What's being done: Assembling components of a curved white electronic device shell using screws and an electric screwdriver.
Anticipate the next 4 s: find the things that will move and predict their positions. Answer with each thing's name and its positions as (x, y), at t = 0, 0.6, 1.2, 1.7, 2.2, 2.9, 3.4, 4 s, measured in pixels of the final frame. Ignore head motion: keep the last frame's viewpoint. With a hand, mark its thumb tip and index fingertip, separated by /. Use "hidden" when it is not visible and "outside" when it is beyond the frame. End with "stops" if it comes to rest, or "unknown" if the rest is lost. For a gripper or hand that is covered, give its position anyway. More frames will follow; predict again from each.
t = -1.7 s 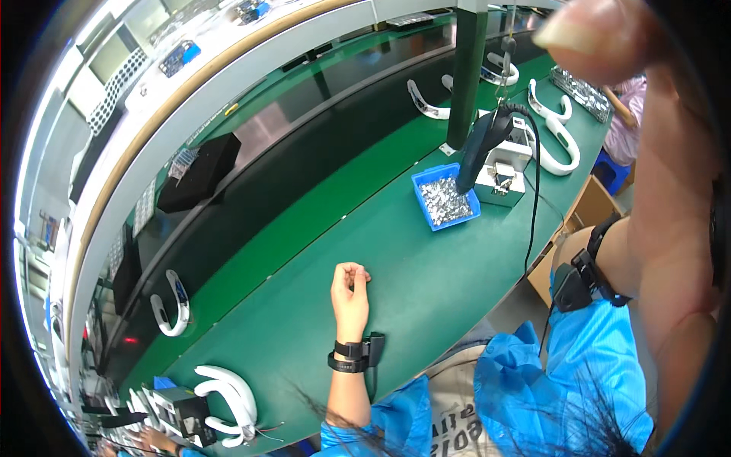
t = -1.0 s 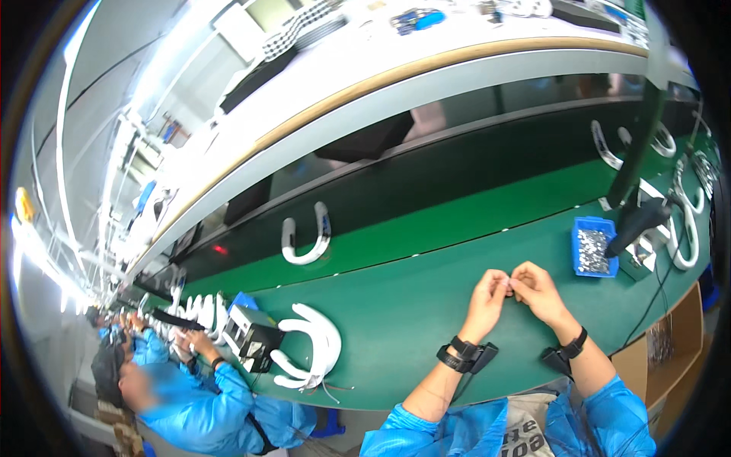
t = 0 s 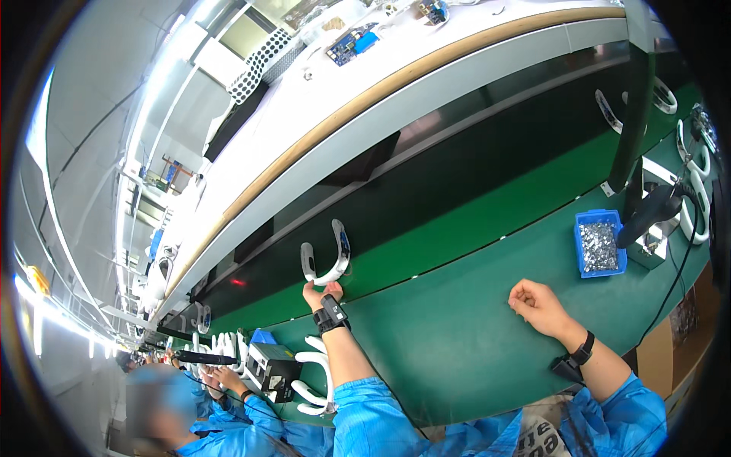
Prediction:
curved white device shell: (329, 276) (342, 244) (479, 294) (608, 326) (642, 319) (634, 311) (634, 317) (637, 304)
dark electric screwdriver: (649, 213) (649, 213) (649, 213) (649, 213) (649, 213) (649, 213) (651, 205) (689, 209)
left hand: (312, 278)/(328, 282) (341, 237)/(338, 231) (449, 286)/(438, 262) (533, 311)/(532, 287) (559, 331)/(550, 278) (558, 327)/(539, 286) (555, 331)/(541, 292) (559, 327)/(550, 291)
right hand: (511, 303)/(514, 303) (510, 301)/(513, 300) (534, 282)/(534, 284) (552, 355)/(553, 350) (567, 335)/(571, 330) (569, 323)/(578, 311) (638, 221)/(637, 183) (709, 211)/(670, 193)

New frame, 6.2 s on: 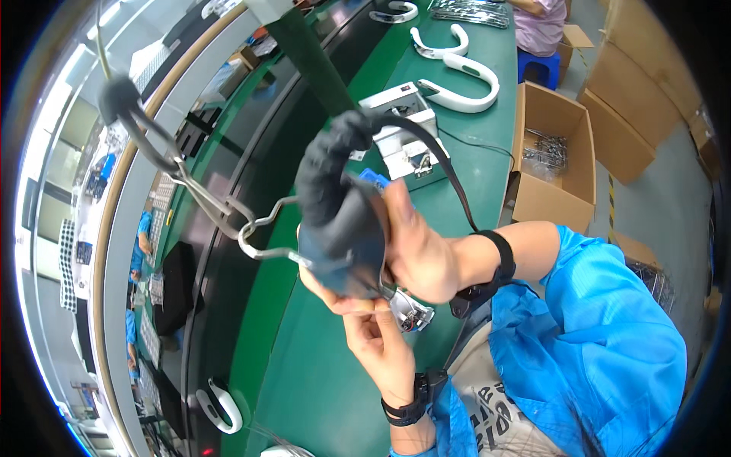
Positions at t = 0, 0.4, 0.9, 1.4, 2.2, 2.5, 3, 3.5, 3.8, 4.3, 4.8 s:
curved white device shell: (394, 302) (363, 291) (365, 285) (365, 279) (334, 266) (331, 262) (337, 319) (312, 319) stops
dark electric screwdriver: (343, 234) (421, 101) (419, 112) (450, 173) (362, 288) (323, 326) (455, 176) (352, 264) stops
left hand: (380, 302)/(371, 291) (379, 301)/(352, 277) (391, 300)/(349, 276) (401, 297)/(357, 270) (405, 298)/(352, 282) (415, 298)/(375, 281) (328, 354)/(331, 313) (303, 353)/(299, 311) (306, 351)/(298, 312) (314, 334)/(300, 314) (338, 314)/(307, 312)
right hand: (415, 167)/(342, 290) (453, 76)/(399, 117) (450, 78)/(402, 125) (558, 117)/(407, 213) (450, 229)/(332, 311) (452, 257)/(348, 322) (528, 126)/(414, 170) (367, 345)/(367, 318) (353, 338)/(354, 318) (358, 338)/(358, 330) (369, 335)/(369, 328)

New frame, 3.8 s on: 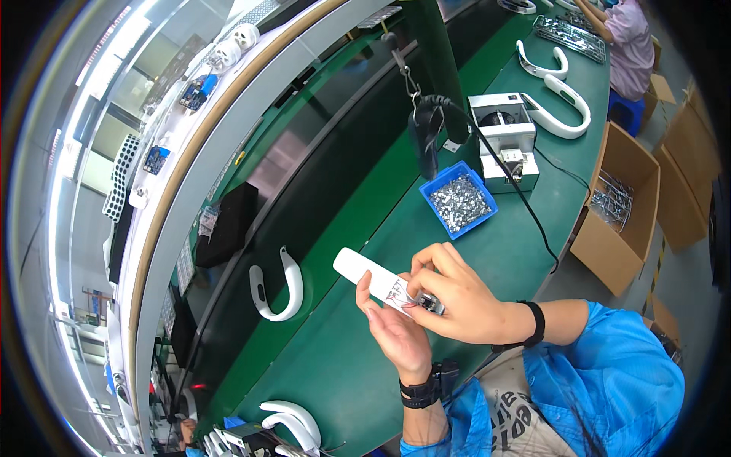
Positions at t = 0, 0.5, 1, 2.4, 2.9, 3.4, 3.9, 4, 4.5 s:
curved white device shell: (379, 280) (372, 283) (375, 279) (384, 292) (378, 304) (375, 314) (373, 305) (372, 309) (366, 320)
left hand: (363, 311)/(365, 273) (376, 297)/(366, 275) (403, 285)/(373, 275) (395, 308)/(381, 284) (394, 319)/(383, 293) (387, 319)/(376, 299) (391, 314)/(377, 293) (388, 317)/(374, 296) (384, 324)/(372, 303)
right hand: (411, 310)/(418, 292) (416, 312)/(416, 305) (427, 312)/(429, 305) (430, 316)/(427, 309) (436, 335)/(429, 322) (444, 333)/(428, 327) (431, 336)/(422, 324) (431, 339)/(421, 331) (440, 344)/(426, 334)

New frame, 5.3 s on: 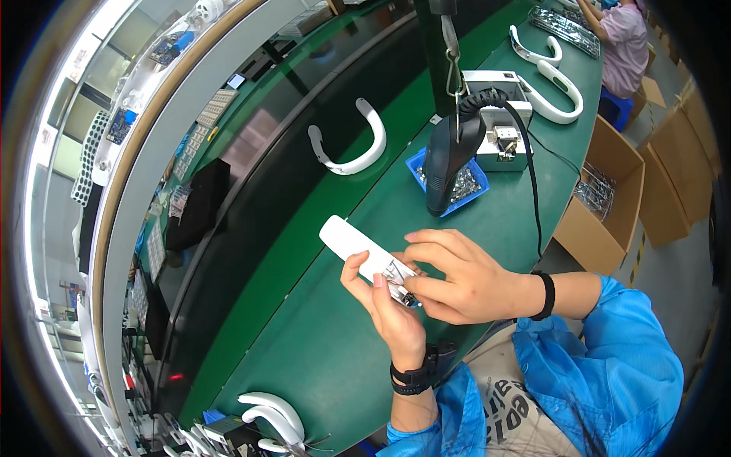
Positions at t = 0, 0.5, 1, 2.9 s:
curved white device shell: (363, 251) (342, 286) (295, 280) (259, 227)
left hand: (378, 274)/(362, 250) (324, 298)/(357, 264) (329, 343)/(335, 285) (312, 404)/(319, 402)
right hand: (425, 296)/(418, 281) (449, 296)/(429, 291) (445, 259)/(439, 253) (366, 268)/(363, 271)

